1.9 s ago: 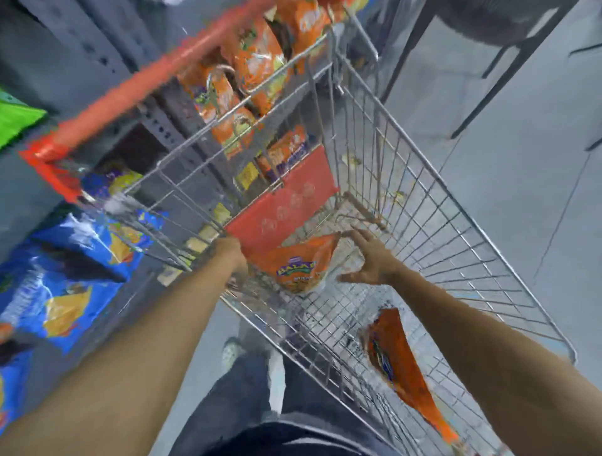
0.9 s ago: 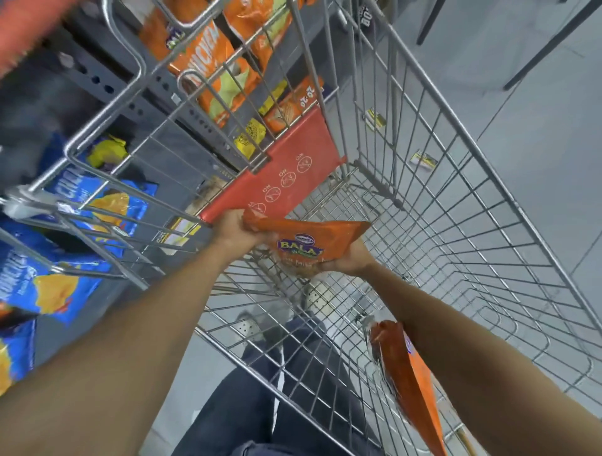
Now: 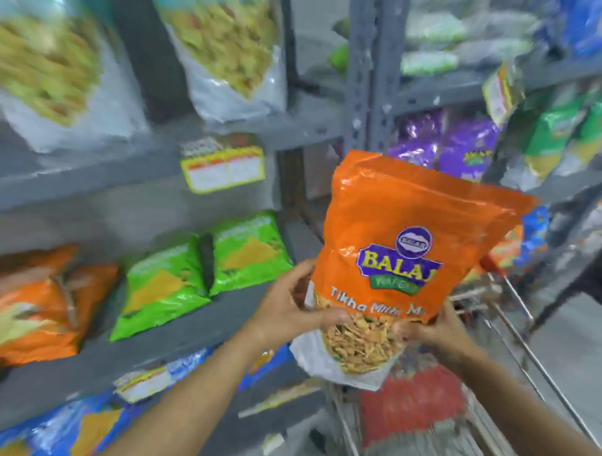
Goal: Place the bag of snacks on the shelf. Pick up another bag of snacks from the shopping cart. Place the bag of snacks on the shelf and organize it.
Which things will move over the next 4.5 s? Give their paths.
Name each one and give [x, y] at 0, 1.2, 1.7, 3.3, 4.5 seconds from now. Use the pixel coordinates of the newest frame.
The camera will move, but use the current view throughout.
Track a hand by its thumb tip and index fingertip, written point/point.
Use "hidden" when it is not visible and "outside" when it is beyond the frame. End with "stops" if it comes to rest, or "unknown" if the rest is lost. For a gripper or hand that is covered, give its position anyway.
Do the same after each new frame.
orange Balaji Tikha Mitha Mix snack bag: [390, 271] outside outside stops
orange Balaji Tikha Mitha Mix snack bag: hidden hidden hidden outside [445, 303]
left hand: [351, 317]/[339, 271] outside outside outside [391, 345]/[376, 311]
right hand: [391, 331]/[387, 291] outside [82, 226]/[105, 186] outside [447, 359]/[453, 335]

